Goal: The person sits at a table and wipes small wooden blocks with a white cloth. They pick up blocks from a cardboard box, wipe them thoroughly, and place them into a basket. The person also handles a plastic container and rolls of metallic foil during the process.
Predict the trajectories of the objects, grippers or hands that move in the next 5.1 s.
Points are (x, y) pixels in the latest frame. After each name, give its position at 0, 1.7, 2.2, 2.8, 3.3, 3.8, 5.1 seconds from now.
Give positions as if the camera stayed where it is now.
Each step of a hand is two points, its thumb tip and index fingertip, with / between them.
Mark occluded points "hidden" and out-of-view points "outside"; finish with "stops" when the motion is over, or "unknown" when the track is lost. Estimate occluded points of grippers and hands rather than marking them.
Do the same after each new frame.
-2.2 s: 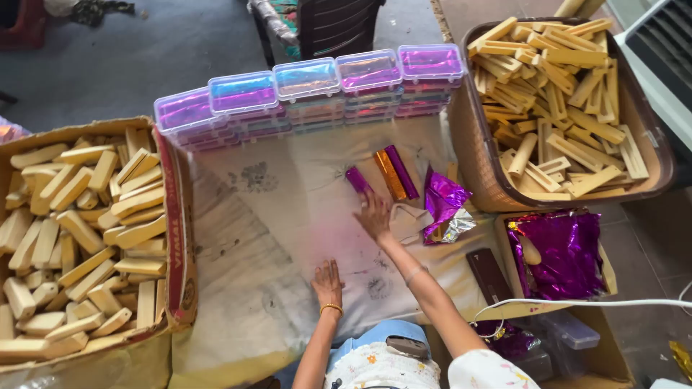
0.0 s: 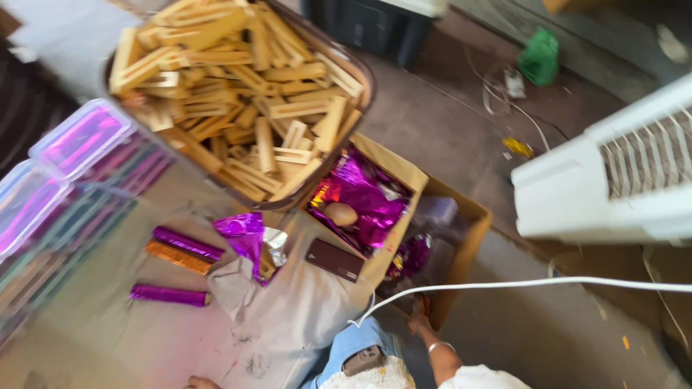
clear plastic container with hinged lid: hidden hidden hidden outside (224, 372) (208, 366) (192, 366)

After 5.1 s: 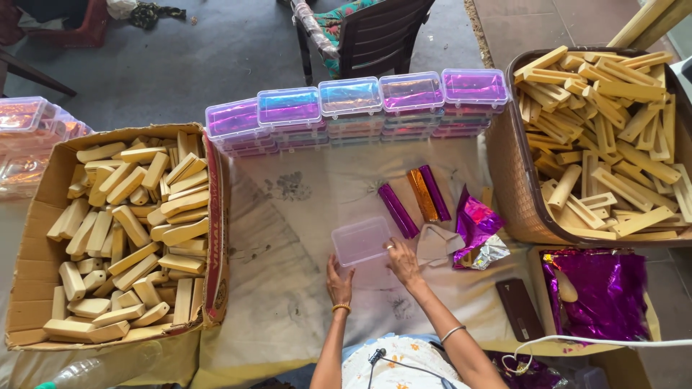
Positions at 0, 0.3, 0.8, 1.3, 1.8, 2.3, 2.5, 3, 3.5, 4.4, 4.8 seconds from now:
clear plastic container with hinged lid: (362, 241) (361, 241) (360, 240) (361, 241) (361, 244) (356, 238) (359, 234) (356, 232) (362, 229) (384, 231) (383, 230)
purple foil-wrapped block: (397, 211) (397, 211) (397, 211) (397, 211) (397, 211) (397, 211) (397, 195) (399, 199) (394, 201) (379, 246) (378, 243)
left hand: (354, 267)/(331, 253) (357, 272)/(335, 253) (354, 265)/(333, 252) (353, 263)/(331, 249) (349, 259)/(331, 253) (349, 267)/(328, 254) (350, 268)/(328, 254) (350, 273)/(329, 254) (356, 269)/(336, 252) (369, 263)/(352, 245) (369, 264)/(352, 244)
right hand: (386, 262)/(385, 245) (385, 254)/(381, 245) (386, 257)/(382, 248) (386, 254)/(383, 253) (379, 230)/(380, 228) (358, 231)/(360, 213) (396, 203)/(402, 196) (402, 217)/(413, 211) (398, 221)/(409, 205) (393, 256)/(394, 240) (391, 251)/(390, 236)

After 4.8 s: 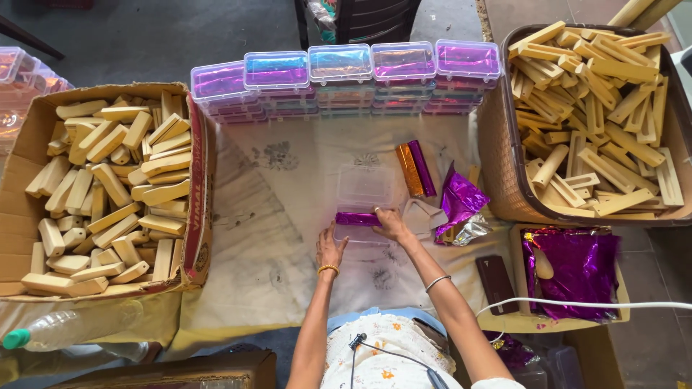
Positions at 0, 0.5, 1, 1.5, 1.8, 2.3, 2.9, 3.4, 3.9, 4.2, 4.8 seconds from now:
orange foil-wrapped block: (409, 170) (409, 170) (409, 170) (410, 163) (409, 160) (406, 163) (371, 226) (361, 227) (363, 229) stops
left hand: (348, 238)/(332, 218) (349, 238)/(333, 219) (349, 241)/(331, 214) (350, 240)/(341, 210) (351, 238)/(341, 209) (352, 241)/(342, 210) (343, 229)/(332, 212) (333, 230)/(327, 223) (345, 230)/(345, 219) (352, 234)/(351, 223) (392, 259)/(392, 231)
right hand: (371, 227)/(371, 212) (367, 231)/(365, 211) (369, 218)/(365, 208) (414, 179)/(426, 167) (408, 178)/(423, 169) (409, 186)/(422, 170) (388, 227)/(386, 218) (377, 231)/(374, 216) (377, 237)/(377, 220) (374, 235)/(376, 228) (407, 193)/(396, 194)

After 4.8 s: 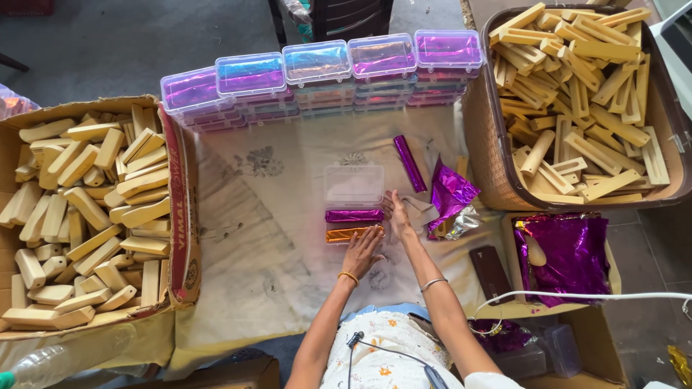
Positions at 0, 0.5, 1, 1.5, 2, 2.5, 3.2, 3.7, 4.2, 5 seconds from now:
clear plastic container with hinged lid: (355, 205) (353, 223) (351, 220) (348, 219) (349, 219) (350, 214) (413, 142) (436, 118) stops
purple foil-wrapped block: (354, 215) (354, 215) (354, 215) (354, 215) (350, 211) (348, 207) (412, 133) (436, 111) stops
orange foil-wrapped block: (350, 234) (350, 230) (350, 230) (350, 230) (349, 227) (351, 220) (415, 148) (437, 125) stops
left hand: (384, 257)/(382, 230) (379, 255)/(379, 228) (351, 237)/(341, 223) (329, 231)/(315, 225) (333, 230)/(320, 225) (341, 231)/(336, 230) (349, 239)/(350, 239) (346, 242)/(351, 242) (346, 242)/(351, 243) (342, 238)/(347, 237)
right hand: (396, 190)/(385, 191) (392, 201)/(379, 208) (377, 218)/(382, 209) (373, 228)/(378, 221) (376, 229)/(379, 220) (386, 217)/(385, 217) (427, 159)/(420, 165) (440, 138)/(439, 136) (423, 146)/(433, 141) (398, 225)/(405, 215)

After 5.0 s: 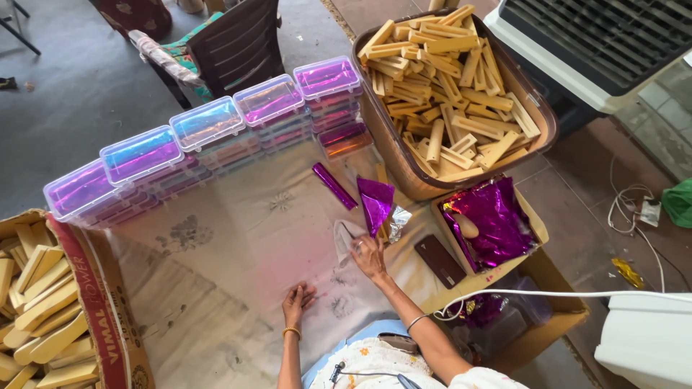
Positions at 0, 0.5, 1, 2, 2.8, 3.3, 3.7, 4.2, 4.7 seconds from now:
white wiping cloth: (348, 239) (348, 239) (348, 239) (348, 239) hidden hidden (352, 243) (355, 231) (322, 248)
purple and silver foil sheet: (379, 210) (383, 204) (379, 209) (384, 224) (377, 242) stops
grooved wooden block: hidden hidden (381, 215) (332, 268) (366, 229) (357, 264) stops
grooved wooden block with hole: (382, 173) (382, 173) (382, 173) (382, 173) (384, 177) (349, 200) (262, 282) (264, 279) (301, 263)
left hand: (300, 284)/(306, 281) (302, 284)/(308, 281) (302, 285)/(307, 283) (342, 267)/(325, 264) (359, 250)/(347, 240) (328, 260)/(326, 256) (300, 284)/(301, 279) (262, 296)/(248, 288) (295, 280)/(304, 277)
right hand: (351, 252)/(355, 240) (368, 224)/(386, 211) (370, 239)/(375, 229) (355, 263)/(353, 253) (385, 193)/(386, 188) (351, 202)/(361, 189) (349, 265)/(347, 255) (352, 247)/(356, 239) (331, 242)/(331, 238)

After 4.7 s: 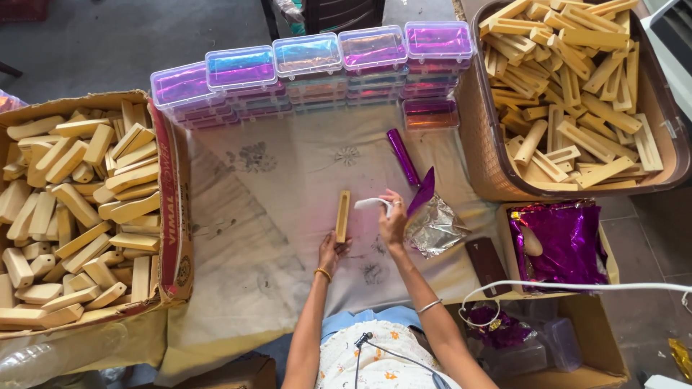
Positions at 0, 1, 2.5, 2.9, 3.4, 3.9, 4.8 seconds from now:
white wiping cloth: (373, 203) (363, 204) (345, 206) (339, 207) (357, 204) (359, 207) (339, 215)
grooved wooden block with hole: (343, 216) (346, 223) (349, 207) (338, 210) (337, 203) (339, 205) (343, 212)
left hand: (333, 229)/(341, 229) (327, 227)/(337, 234) (331, 199)/(333, 207) (323, 199)/(324, 200) (314, 198)/(320, 201) (316, 200)/(319, 205) (331, 197)/(333, 208)
right hand: (382, 202)/(383, 197) (349, 225)/(354, 216) (344, 210)/(340, 204) (338, 211)/(335, 205) (354, 206)/(353, 201) (354, 210)/(354, 205) (348, 212)/(344, 198)

